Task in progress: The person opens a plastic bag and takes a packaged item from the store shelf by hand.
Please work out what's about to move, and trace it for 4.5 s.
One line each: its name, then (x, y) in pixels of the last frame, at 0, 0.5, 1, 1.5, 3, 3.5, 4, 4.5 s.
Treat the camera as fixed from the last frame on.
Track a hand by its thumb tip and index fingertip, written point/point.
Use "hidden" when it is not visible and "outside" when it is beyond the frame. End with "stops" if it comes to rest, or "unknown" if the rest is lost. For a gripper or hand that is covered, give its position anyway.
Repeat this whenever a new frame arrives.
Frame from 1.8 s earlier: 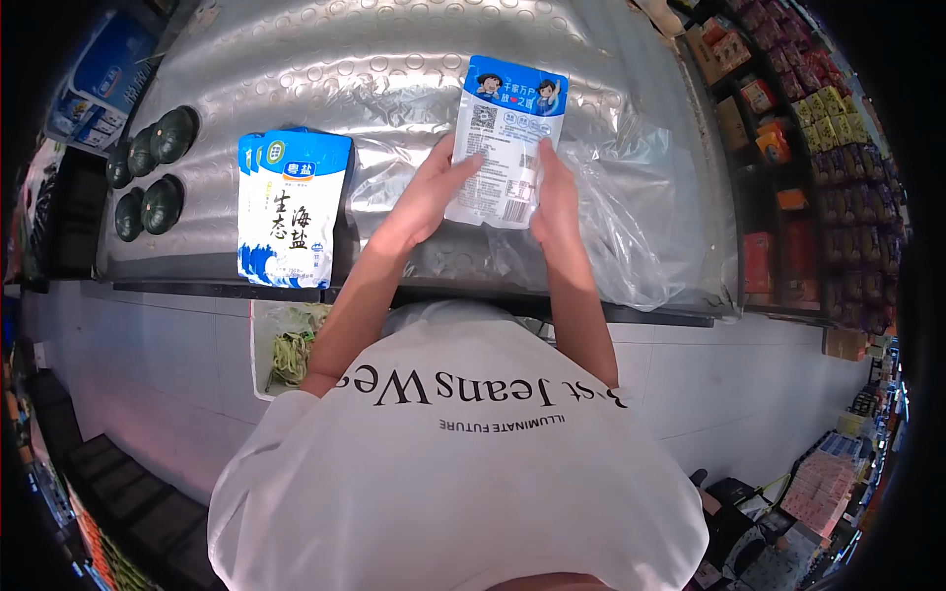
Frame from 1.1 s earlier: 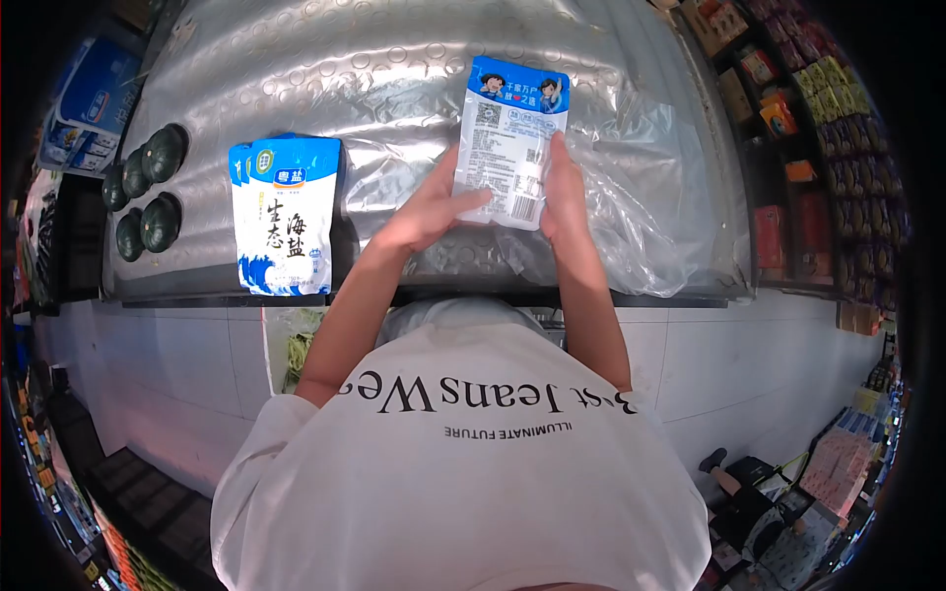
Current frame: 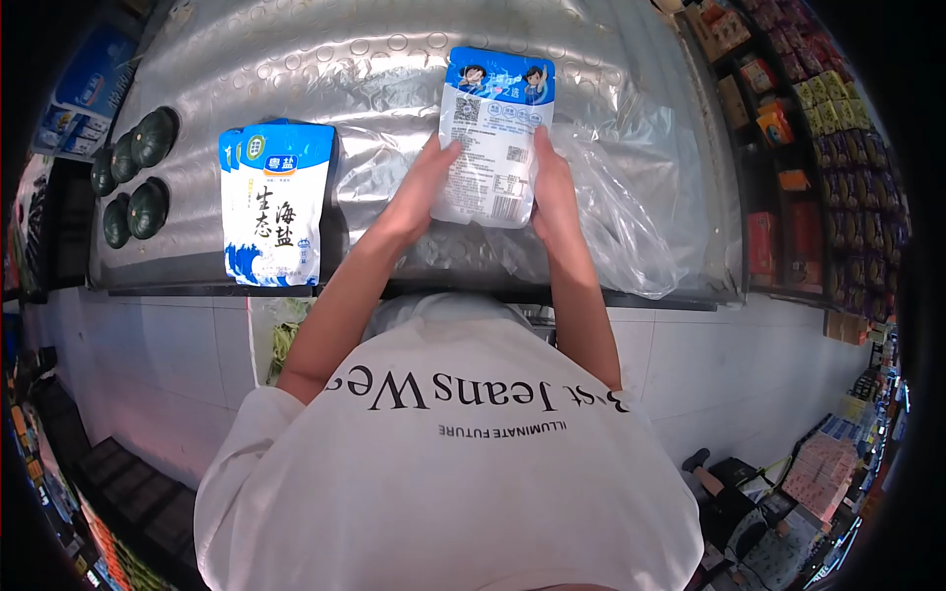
blue and white salt pouch: (492, 137) (472, 126) (474, 127) (485, 124) (449, 100) (450, 116) (480, 129) (349, 171)
left hand: (460, 144)/(469, 131) (435, 131)/(452, 122) (438, 133)/(450, 119) (453, 157)/(458, 112) (422, 168)/(460, 132) (371, 143)/(445, 121) (479, 188)/(483, 147) (355, 226)/(320, 184)
right hand: (537, 132)/(506, 137) (507, 190)/(489, 137) (517, 188)/(494, 132) (496, 195)/(492, 138) (460, 188)/(464, 154) (466, 205)/(460, 180) (495, 156)/(511, 130) (371, 213)/(382, 174)

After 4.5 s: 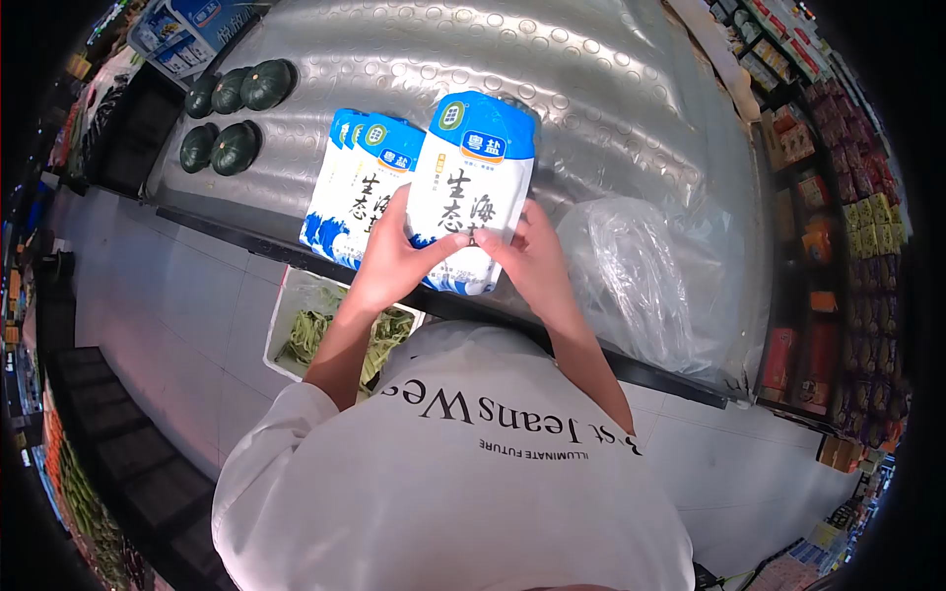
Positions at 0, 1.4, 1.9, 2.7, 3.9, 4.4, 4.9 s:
blue and white salt pouch: (470, 189) (399, 193) (412, 196) stops
empty clear plastic bag: (639, 281) (639, 281) (639, 281) (639, 281) (639, 281) (639, 281) (621, 291)
left hand: (464, 238)/(442, 190) (404, 224)/(384, 187) outside outside outside outside/(535, 584) (560, 298)/(600, 267)
right hand: (481, 232)/(494, 201) (441, 254)/(463, 203) (772, 582)/(818, 555) outside outside outside/(781, 587) (563, 431)/(583, 430)

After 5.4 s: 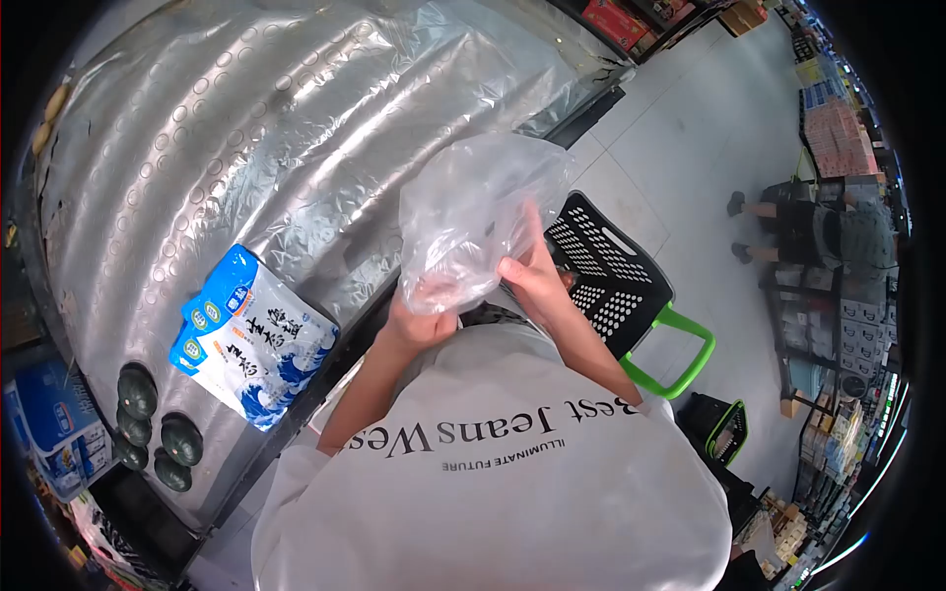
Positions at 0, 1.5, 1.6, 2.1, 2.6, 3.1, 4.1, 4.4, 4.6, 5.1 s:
empty clear plastic bag: (476, 219) (540, 253) stops
clear bag of carrots: (566, 278) (566, 278) (566, 278) (559, 282) (562, 279) (586, 275) (632, 320) (521, 338) (358, 306) (247, 248)
left hand: (445, 292)/(461, 280) (534, 280)/(532, 259) (538, 289)/(537, 271) (547, 301)/(544, 289) (547, 298)/(540, 287) (550, 292)/(535, 287) (549, 368)/(552, 391) (295, 512)/(381, 542) (110, 501)/(215, 556) (122, 362)/(149, 341)
right hand: (496, 259)/(514, 199) (562, 315)/(572, 323) (558, 317)/(570, 323) (549, 314)/(565, 317) (566, 305)/(565, 310) (598, 308)/(595, 317) (711, 306)/(701, 306) (732, 232)/(689, 249) (674, 133)/(652, 217) (205, 109)/(247, 134)

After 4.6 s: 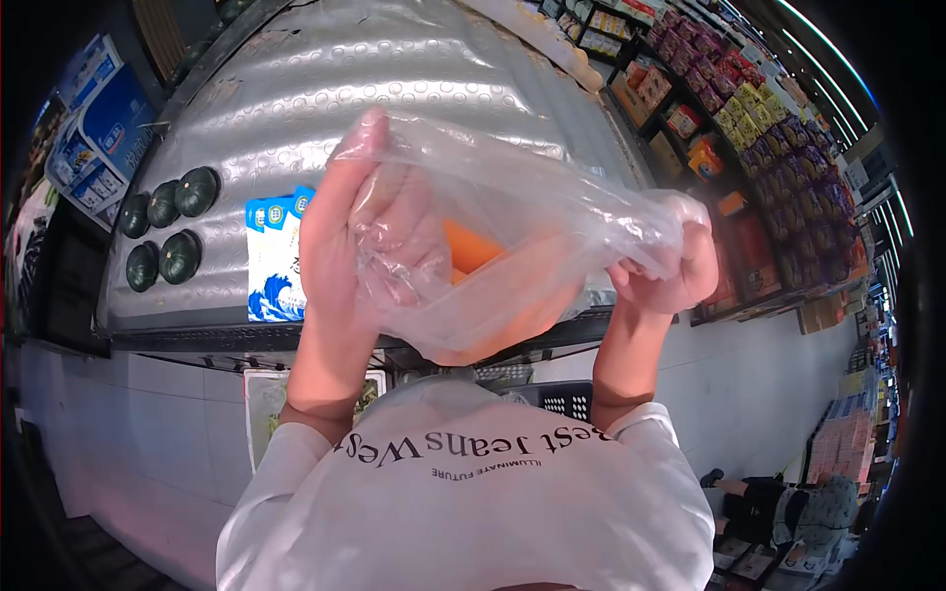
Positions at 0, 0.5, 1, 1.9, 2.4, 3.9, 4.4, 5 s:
clear bag of carrots: (495, 251) (433, 190) (478, 198) (667, 258) (697, 281) (669, 267) stops
left hand: (349, 123)/(352, 212) (350, 133)/(376, 149) (413, 150)/(437, 159) (699, 286)/(697, 286) (722, 322)/(734, 304) (623, 208)/(603, 215) (639, 201)/(633, 194) (661, 266)/(667, 259)
right hand: (675, 232)/(658, 263) (523, 116)/(524, 144) (564, 143)/(554, 166) (743, 244)/(733, 249) (771, 274)/(757, 271) (681, 271)/(673, 272) (687, 262)/(686, 258) (694, 261)/(715, 263)

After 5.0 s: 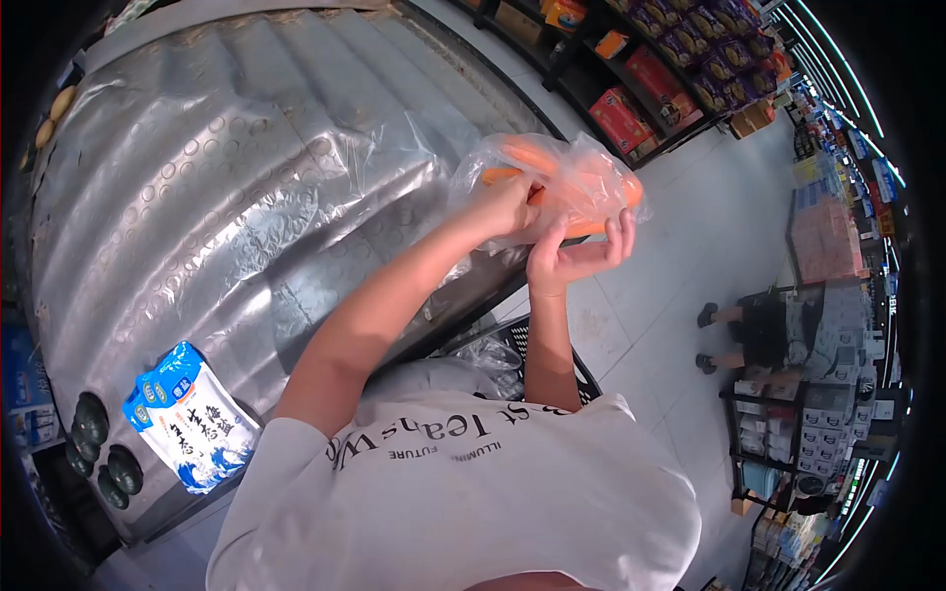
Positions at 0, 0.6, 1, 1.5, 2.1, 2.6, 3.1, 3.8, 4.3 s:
large orange carrot: hidden hidden (487, 217) (414, 266) (288, 366) (264, 377) (272, 360) (284, 357) (297, 324)
left hand: (536, 206)/(543, 189) (537, 204)/(539, 188) (479, 237)/(472, 207) (393, 309)/(387, 276) (279, 395)/(243, 384) (226, 400)/(216, 384) (217, 384)/(229, 366) (240, 375)/(231, 359) (312, 379)/(294, 355)
right hand: (573, 214)/(609, 211) (537, 191)/(537, 181) (515, 187)/(526, 174) (447, 214)/(443, 210) (308, 322)/(298, 310) (303, 361)/(277, 329) (314, 341)/(305, 331) (322, 303)/(321, 348) (295, 320)/(282, 283)

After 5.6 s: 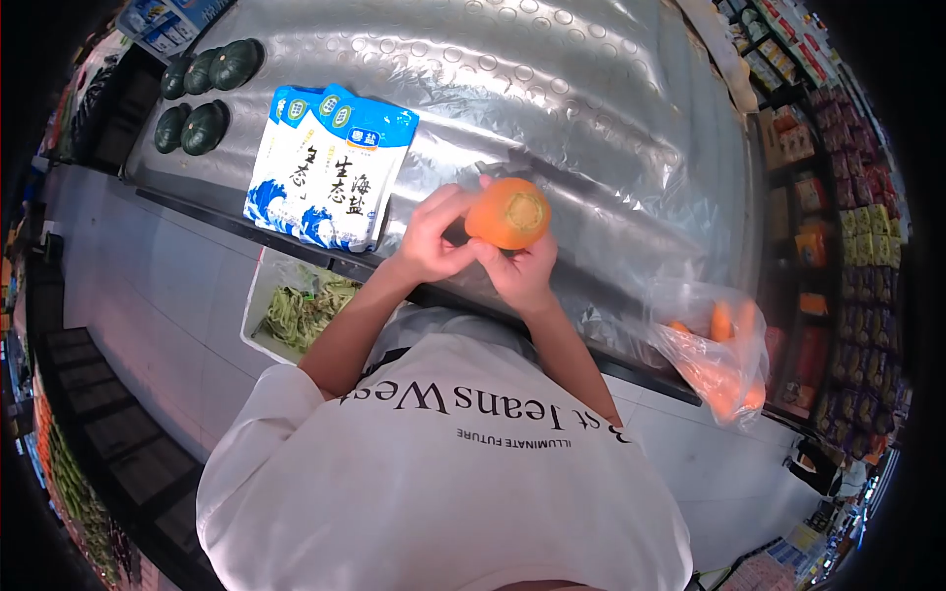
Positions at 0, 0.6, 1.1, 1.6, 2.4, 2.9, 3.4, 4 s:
large orange carrot: (508, 214) (515, 212) (486, 249) (470, 200) (438, 164) (491, 181) (492, 156) (523, 100)
left hand: (486, 240)/(486, 203) (434, 210)/(461, 140) (437, 256)/(509, 209) (471, 206)/(464, 167) (358, 150)/(402, 130) (425, 159)/(420, 153) (461, 172)/(425, 125) (480, 111)/(457, 76)
right hand: (469, 243)/(494, 196) (471, 242)/(499, 197) (479, 237)/(515, 201) (480, 222)/(511, 181) (522, 184)/(511, 180) (571, 182)/(557, 177) (571, 177)/(558, 176) (582, 119)/(576, 113)

